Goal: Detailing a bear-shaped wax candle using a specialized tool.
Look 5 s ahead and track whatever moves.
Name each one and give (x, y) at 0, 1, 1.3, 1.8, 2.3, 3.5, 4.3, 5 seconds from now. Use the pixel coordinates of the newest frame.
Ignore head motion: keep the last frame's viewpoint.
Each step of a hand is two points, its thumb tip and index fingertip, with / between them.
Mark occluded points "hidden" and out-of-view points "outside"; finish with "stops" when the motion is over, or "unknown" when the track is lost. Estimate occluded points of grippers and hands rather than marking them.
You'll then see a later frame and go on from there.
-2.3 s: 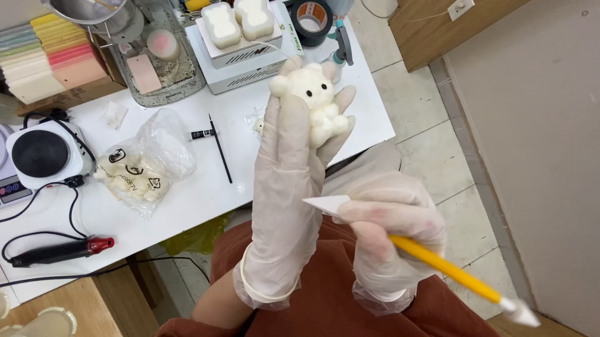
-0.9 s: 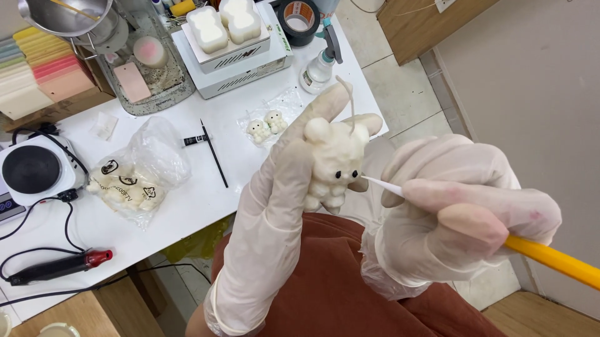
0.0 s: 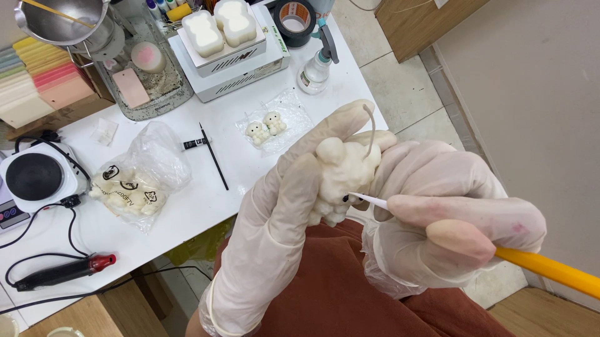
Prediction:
large white bear candle: (343, 180) (343, 180) (343, 180) (341, 178) (292, 128) (323, 149) (329, 151) (330, 153)
yellow-handled sculpting tool: (506, 253) (507, 251) (508, 246) (503, 239) (349, 317) (475, 246) (470, 248) (477, 240)
left hand: (306, 157)/(353, 117) (312, 162)/(354, 126) (312, 161)/(352, 124) (309, 160)/(352, 122) (232, 111)/(283, 68) (254, 158)/(308, 77) (274, 160)/(317, 79) (274, 159)/(321, 88)
right hand: (473, 248)/(431, 206) (477, 250)/(431, 207) (487, 242)/(439, 200) (469, 225)/(406, 204) (294, 286)/(292, 273) (453, 230)/(412, 204) (425, 224)/(409, 199) (440, 229)/(413, 200)

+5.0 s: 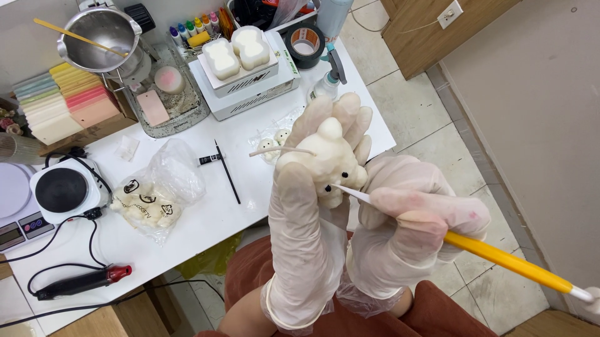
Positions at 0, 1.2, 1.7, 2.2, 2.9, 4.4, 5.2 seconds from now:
large white bear candle: (331, 165) (332, 166) (322, 165) (347, 210) (324, 165) (314, 147) (315, 148)
yellow-handled sculpting tool: (464, 242) (466, 241) (456, 225) (428, 220) (423, 120) (428, 182) (430, 177)
left hand: (280, 170)/(323, 107) (281, 171)/(325, 103) (270, 168)/(319, 111) (320, 208)/(340, 190) (290, 165)/(323, 143) (291, 149)/(310, 114) (295, 147)/(313, 113)
right hand: (429, 232)/(408, 207) (425, 223)/(394, 206) (416, 207)/(384, 202) (415, 204)/(395, 202) (426, 106)/(392, 120) (401, 172)/(382, 165) (406, 172)/(380, 170)

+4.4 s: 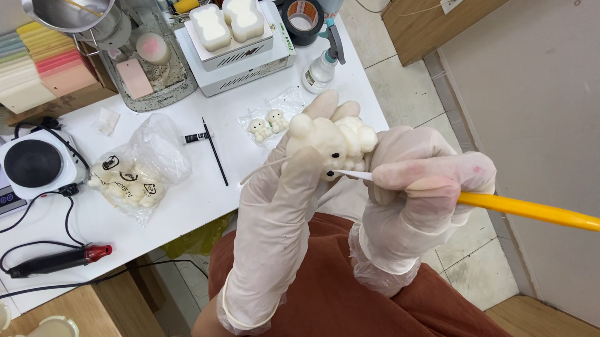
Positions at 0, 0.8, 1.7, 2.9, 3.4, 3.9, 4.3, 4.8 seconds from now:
large white bear candle: (330, 145) (331, 146) (332, 146) (335, 147) (335, 148) (335, 147) (332, 148) (310, 168)
yellow-handled sculpting tool: (478, 200) (481, 194) (482, 194) (481, 201) (482, 203) (482, 201) (481, 203) (494, 190)
left hand: (305, 148)/(324, 102) (310, 145)/(327, 101) (307, 150)/(326, 102) (314, 149)/(329, 102) (310, 146)/(329, 102) (315, 150)/(329, 101) (310, 150)/(324, 98) (231, 132)/(308, 87)
right hand: (446, 186)/(413, 172) (452, 186)/(409, 178) (454, 188)/(410, 174) (446, 190)/(405, 178) (448, 199)/(410, 179) (448, 193)/(407, 181) (445, 199)/(397, 183) (475, 182)/(427, 181)

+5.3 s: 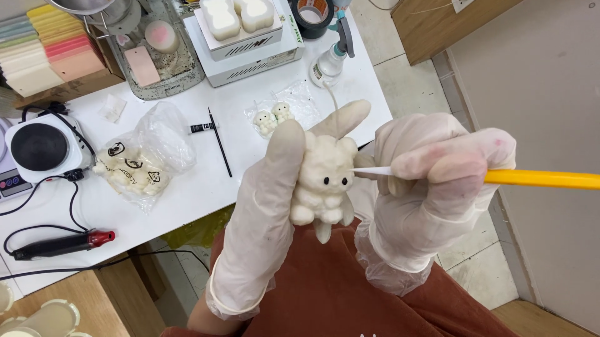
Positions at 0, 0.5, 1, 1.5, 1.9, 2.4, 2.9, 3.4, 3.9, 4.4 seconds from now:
large white bear candle: (324, 179) (325, 180) (316, 146) (323, 151) (329, 166) (338, 170) stops
yellow-handled sculpting tool: (502, 177) (478, 181) (358, 301) (425, 279) (522, 203) (495, 184) (491, 188) (495, 188) (493, 191) (503, 191)
left hand: (269, 135)/(349, 118) (274, 133)/(351, 137) (264, 94)/(329, 79) (265, 96)/(343, 82) (285, 91)/(365, 93) (302, 97)/(380, 113) (288, 105)/(356, 161) (292, 98)/(375, 125) (294, 99)/(376, 115) (300, 106)/(376, 129)
right hand: (478, 171)/(426, 168) (445, 160)/(417, 170) (299, 253)/(304, 254) (341, 258)/(361, 255) (473, 184)/(437, 185) (463, 160)/(425, 168) (468, 173)/(435, 170) (482, 180)/(428, 179) (477, 180)/(429, 179) (483, 178)/(434, 177)

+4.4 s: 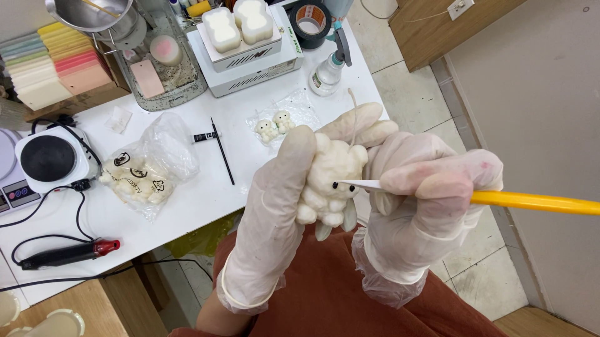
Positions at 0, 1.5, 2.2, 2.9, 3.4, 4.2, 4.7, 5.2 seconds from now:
large white bear candle: (331, 180) (326, 184) (329, 182) (326, 158) (322, 165) stops
yellow-handled sculpting tool: (486, 198) (478, 184) (492, 185) (493, 246) (466, 244) stops
left hand: (289, 119)/(367, 137) (300, 123)/(355, 136) (289, 136)/(360, 130) (268, 152)/(326, 87) (255, 158)/(326, 90) (261, 166)/(329, 91) (255, 164)/(327, 92) (257, 158)/(328, 91)
right hand: (466, 185)/(421, 184) (442, 179)/(405, 187) (456, 182)/(414, 189) (469, 216)/(436, 200) (428, 226)/(399, 207) (439, 231)/(405, 210) (433, 225)/(394, 211) (437, 234)/(401, 209)

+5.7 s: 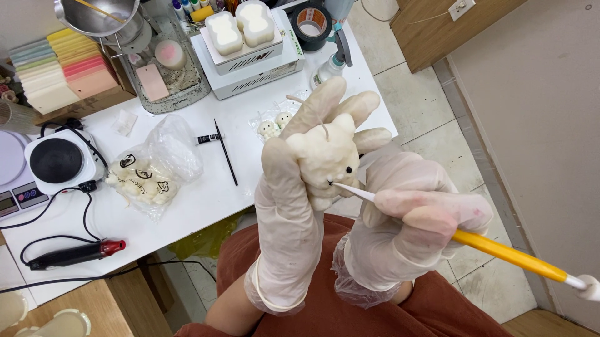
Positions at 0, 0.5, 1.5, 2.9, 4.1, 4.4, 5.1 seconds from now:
left hand: (260, 152)/(334, 84) (265, 154)/(332, 83) (259, 155)/(331, 86) (263, 154)/(335, 84) (282, 158)/(316, 92) (287, 160)/(318, 95) (282, 154)/(315, 81)
right hand: (438, 218)/(411, 210) (435, 213)/(412, 204) (432, 219)/(412, 206) (440, 224)/(410, 207) (455, 224)/(419, 207) (435, 223)/(413, 206) (446, 222)/(416, 206)

